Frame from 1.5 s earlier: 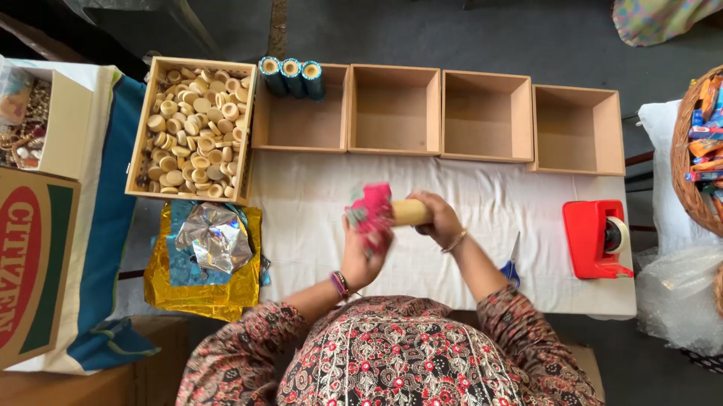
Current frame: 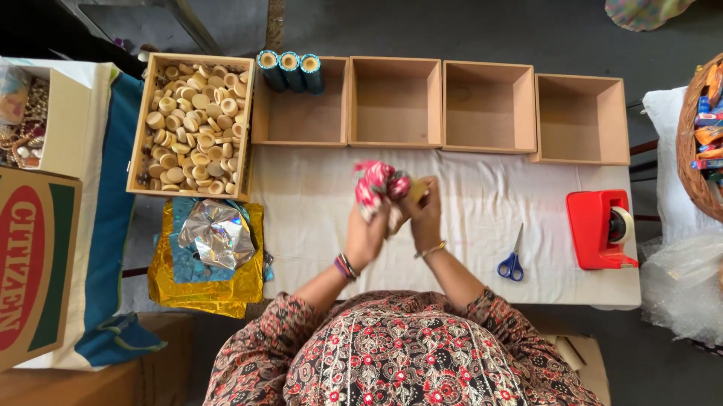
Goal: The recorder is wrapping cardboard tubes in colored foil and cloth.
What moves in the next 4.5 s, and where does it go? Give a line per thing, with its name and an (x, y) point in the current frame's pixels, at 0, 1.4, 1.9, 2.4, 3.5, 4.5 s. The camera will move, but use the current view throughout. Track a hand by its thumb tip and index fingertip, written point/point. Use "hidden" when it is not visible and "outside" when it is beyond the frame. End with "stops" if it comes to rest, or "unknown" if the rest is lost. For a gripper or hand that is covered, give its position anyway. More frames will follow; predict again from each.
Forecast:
pink patterned cloth: (376, 186) (371, 195) (406, 185) (389, 178) (366, 192) (345, 181)
plain cardboard tube: (415, 194) (374, 216) (385, 218) (396, 221) (379, 231) (362, 221)
left hand: (385, 198)/(388, 201) (350, 188)/(374, 193) (412, 226)/(407, 208) (392, 186)/(391, 193) (375, 190)/(368, 208) (343, 178)/(351, 183)
right hand: (402, 193)/(410, 187) (369, 233)/(378, 226) (423, 188)/(402, 177) (402, 224)/(382, 214) (595, 316)/(614, 321) (598, 284)/(622, 289)

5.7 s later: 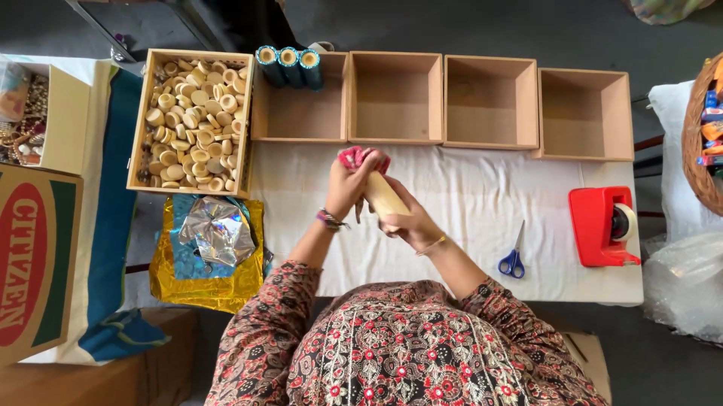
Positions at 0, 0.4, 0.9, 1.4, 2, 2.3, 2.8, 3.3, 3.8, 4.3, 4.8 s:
pink patterned cloth: (363, 159) (366, 237) (349, 187) (353, 176) (390, 206) (388, 200) (372, 188) (380, 224) (352, 195) (392, 201) (376, 197)
plain cardboard tube: (384, 197) (405, 256) (375, 211) (382, 199) (402, 186) (406, 201) (394, 204) (382, 207) (377, 201) (383, 195) (389, 188)
left hand: (373, 160)/(372, 163) (357, 264)/(378, 240) (368, 186)/(369, 185) (368, 170)/(372, 171) (407, 247)/(406, 236) (408, 230)/(400, 213) (396, 230)/(390, 217) (385, 222)/(395, 200) (358, 182)/(368, 183) (384, 223)/(385, 209) (385, 186)/(394, 180)
right hand: (384, 215)/(384, 176) (428, 259)/(384, 247) (381, 233)/(369, 188) (378, 224)/(378, 188) (408, 181)/(406, 188) (410, 179)/(410, 188) (392, 203)/(399, 200) (400, 198)/(405, 200) (371, 226)/(390, 197) (399, 198)/(395, 189) (409, 199)/(405, 191)

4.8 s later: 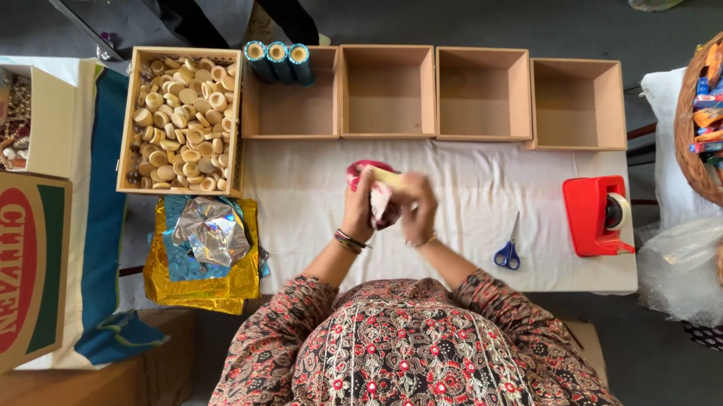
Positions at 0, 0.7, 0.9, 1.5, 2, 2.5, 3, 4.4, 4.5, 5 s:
pink patterned cloth: (373, 189) (371, 217) (382, 231) (377, 191) (375, 189) (360, 180) (361, 173) (367, 176) stops
plain cardboard tube: (386, 180) (382, 196) (399, 228) (401, 208) (390, 197) (385, 204) stops
left hand: (382, 179)/(391, 172) (386, 208)/(391, 200) (395, 215)/(399, 209) (386, 204)/(382, 194) (386, 196)/(381, 191) (377, 183)/(376, 182) (372, 173)/(369, 174) (378, 177)/(374, 174) (376, 179)/(385, 181) (377, 172)/(376, 177)
right hand: (406, 191)/(403, 184) (381, 244)/(387, 187) (381, 233)/(387, 193) (391, 225)/(399, 201) (385, 218)/(396, 193) (381, 228)/(378, 182) (372, 222)/(382, 171) (381, 223)/(389, 169) (394, 217)/(384, 175) (378, 215)/(382, 165)

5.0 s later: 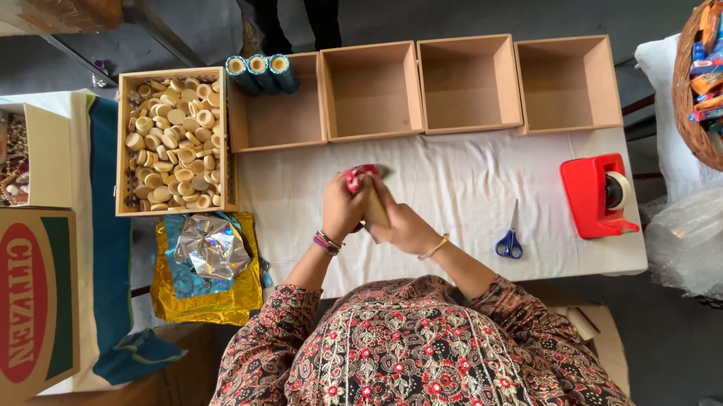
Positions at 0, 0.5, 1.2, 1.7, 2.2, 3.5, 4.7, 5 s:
pink patterned cloth: (360, 178) (378, 202) (370, 187) (373, 215) (352, 188) (380, 230) (343, 188) (373, 220)
plain cardboard tube: (375, 208) (378, 201) (383, 194) (379, 196) (384, 187) (383, 203) (374, 212) (400, 214)
left hand: (366, 175)/(366, 181) (412, 235)/(395, 228) (393, 218)/(384, 203) (372, 204)/(382, 188) (360, 201)/(353, 191) (376, 222)/(389, 196) (363, 188)/(354, 184) (375, 227)/(372, 214)
right hand: (368, 219)/(369, 169) (398, 179)/(395, 191) (388, 181)/(389, 182) (401, 181)/(400, 184) (391, 184)/(400, 191) (404, 188)/(398, 184) (374, 196)/(359, 187) (405, 180)/(396, 191)

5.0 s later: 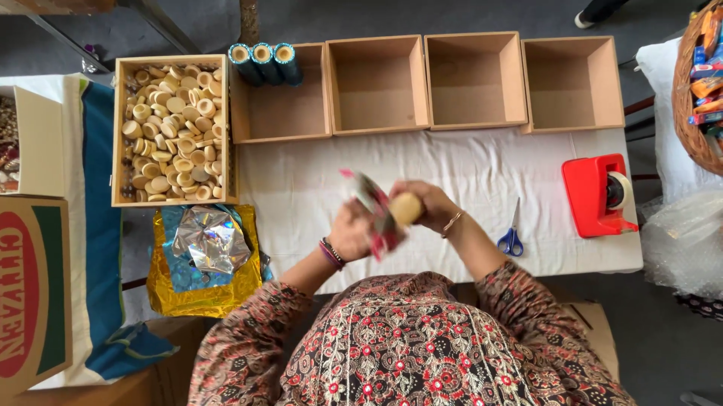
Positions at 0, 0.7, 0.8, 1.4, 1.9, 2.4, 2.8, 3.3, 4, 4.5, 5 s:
pink patterned cloth: (376, 214) (368, 205) (387, 214) (374, 218) (384, 214) (413, 183) (388, 172) (367, 182) (380, 197) (365, 199) (349, 186)
plain cardboard tube: (403, 209) (393, 198) (415, 198) (390, 201) (405, 205) (382, 181) (391, 195) (381, 191) (386, 189) stops
left hand: (377, 221)/(375, 208) (373, 195)/(380, 192) (386, 217)/(384, 207) (390, 214)/(386, 203) (395, 231)/(400, 221) (410, 224)/(409, 205) (386, 171)/(371, 152) (379, 180)/(384, 180) (389, 213)/(376, 194) (391, 219)/(390, 198) (351, 169)/(367, 182)
right hand: (409, 175)/(398, 186) (401, 195)/(404, 189) (422, 177)/(414, 188) (420, 178)/(411, 187) (406, 189)/(397, 202) (395, 205)/(398, 178) (392, 205)/(399, 172) (382, 209)/(386, 172) (392, 226)/(393, 171) (378, 221)/(406, 165) (385, 196)/(405, 168)

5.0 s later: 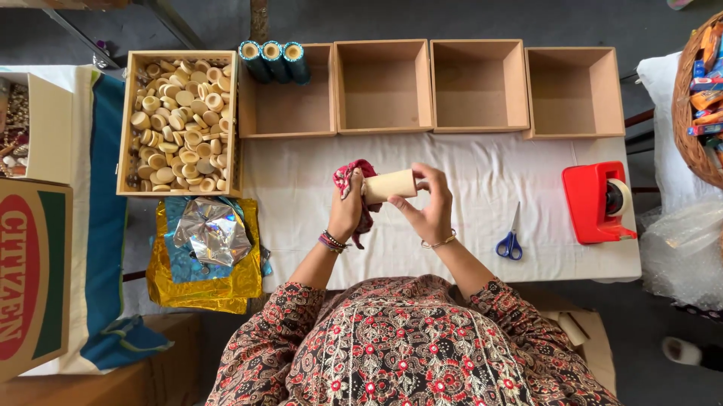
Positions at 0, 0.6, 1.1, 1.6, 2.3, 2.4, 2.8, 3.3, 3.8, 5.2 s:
pink patterned cloth: (352, 186) (386, 207) (348, 181) (394, 212) (365, 213) (373, 218) (367, 213) (360, 206) (369, 187) (360, 215)
plain cardboard tube: (390, 186) (405, 202) (372, 197) (415, 189) (393, 223) (396, 215) (391, 196) (391, 200) (383, 178) (381, 196)
left hand: (355, 169)/(371, 183) (409, 232)/(400, 219) (340, 168)/(358, 172) (405, 218)/(406, 214) (377, 237)/(383, 232) (384, 230)/(388, 219) (363, 178)/(370, 183) (364, 190)/(368, 189) (399, 194)/(391, 191) (355, 200)/(367, 203)
right hand: (388, 197)/(409, 169) (411, 178)/(410, 184) (372, 225)/(373, 204) (432, 169)/(425, 160) (394, 201)/(391, 216) (391, 201)/(390, 219) (399, 196)/(405, 187) (391, 195)/(385, 196) (390, 182)/(384, 163) (386, 197)/(394, 196)

